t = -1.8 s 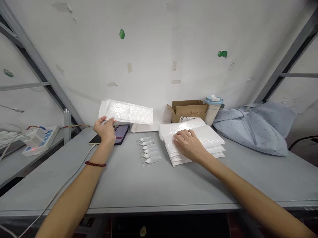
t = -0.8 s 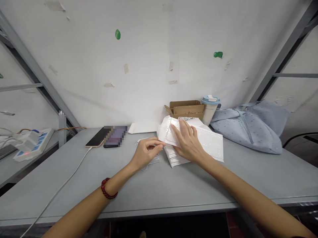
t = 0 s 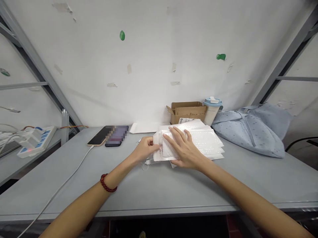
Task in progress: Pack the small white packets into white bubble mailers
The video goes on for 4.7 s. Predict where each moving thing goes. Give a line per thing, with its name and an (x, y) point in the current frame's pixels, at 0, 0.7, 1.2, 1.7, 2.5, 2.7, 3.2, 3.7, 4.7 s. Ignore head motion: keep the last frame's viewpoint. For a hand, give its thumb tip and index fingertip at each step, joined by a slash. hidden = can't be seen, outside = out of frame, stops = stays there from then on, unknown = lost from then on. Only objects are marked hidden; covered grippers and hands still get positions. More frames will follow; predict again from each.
small white packet with loop: (146, 140) (146, 140) (145, 139) (146, 129) hidden hidden hidden hidden hidden
small white packet with loop: (147, 144) (147, 144) (147, 144) (147, 144) (147, 144) (147, 144) (147, 143) (146, 134) hidden
left hand: (163, 147)/(161, 148) (148, 134)/(144, 140) (141, 143)/(139, 145) (141, 133)/(139, 133) (145, 139)/(143, 141) (151, 140)/(150, 142) (143, 142)/(142, 142) (140, 134)/(138, 138) (164, 145)/(165, 146)
right hand: (170, 158)/(164, 136) (174, 146)/(171, 133) (177, 142)/(174, 132) (176, 144)/(173, 132) (176, 144)/(173, 133) (176, 145)/(172, 134) (176, 144)/(172, 134) (176, 145)/(172, 134) (174, 147)/(168, 139)

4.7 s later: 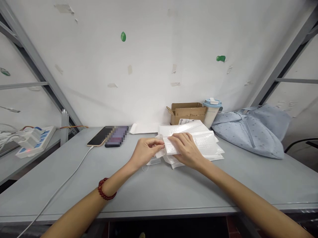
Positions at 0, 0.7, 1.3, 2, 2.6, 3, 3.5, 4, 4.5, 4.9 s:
white bubble mailer: (186, 143) (185, 143) (183, 139) (185, 137) (188, 127) (190, 128) (192, 129) stops
white bubble mailer: (145, 128) (145, 128) (145, 128) (145, 128) (145, 128) (145, 128) (145, 128) (145, 128) (156, 126) (167, 123)
left hand: (165, 146)/(165, 147) (159, 141)/(155, 141) (159, 136)/(154, 149) (159, 144)/(167, 141) (165, 132)/(162, 136) (162, 132)/(160, 137) (159, 126)/(162, 128) (146, 132)/(148, 130) (138, 123)/(138, 124) (147, 132)/(150, 133)
right hand: (174, 148)/(169, 140) (174, 149)/(167, 140) (181, 143)/(169, 138) (176, 144)/(170, 143) (177, 136)/(176, 129) (176, 137)/(175, 130) (177, 137)/(176, 129) (177, 138)/(176, 129) (177, 138)/(176, 129) (181, 137)/(184, 122)

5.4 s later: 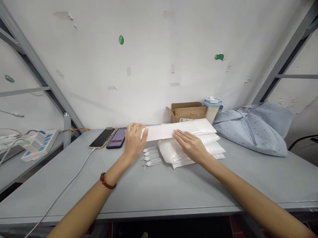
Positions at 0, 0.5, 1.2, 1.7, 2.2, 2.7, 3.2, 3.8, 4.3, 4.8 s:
white bubble mailer: (166, 131) (177, 134) (185, 142) (186, 144) (188, 141) (188, 142) (187, 143) (186, 143) (186, 143) (182, 147)
small white packet with loop: (150, 149) (150, 149) (150, 149) (150, 149) (150, 149) (148, 141) (161, 138) hidden hidden hidden
small white packet with loop: (151, 153) (151, 153) (151, 153) (151, 153) (151, 153) (151, 153) (151, 153) (151, 153) (142, 136) (157, 146)
left hand: (146, 130)/(147, 128) (154, 135)/(154, 130) (161, 143)/(156, 148) (161, 145)/(157, 150) (143, 150)/(144, 150) (142, 141)/(141, 140) (158, 140)/(156, 138) (141, 157)/(142, 158) (135, 140)/(132, 143) (156, 150)/(155, 154)
right hand: (184, 139)/(173, 135) (177, 143)/(169, 136) (172, 151)/(169, 132) (172, 155)/(167, 135) (174, 145)/(172, 133) (173, 145)/(172, 133) (172, 147)/(170, 135) (172, 147)/(171, 135) (172, 146)/(171, 134) (170, 151)/(167, 141)

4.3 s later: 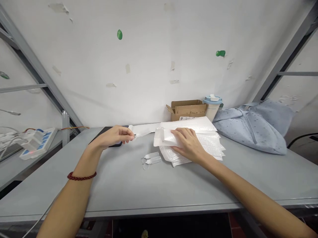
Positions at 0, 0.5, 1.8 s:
small white packet with loop: (142, 134) (157, 144) hidden
left hand: (135, 138)/(132, 141) (156, 148)/(155, 152) (160, 136)/(157, 148)
right hand: (173, 145)/(171, 132) (171, 149)/(167, 139) (179, 142)/(168, 138)

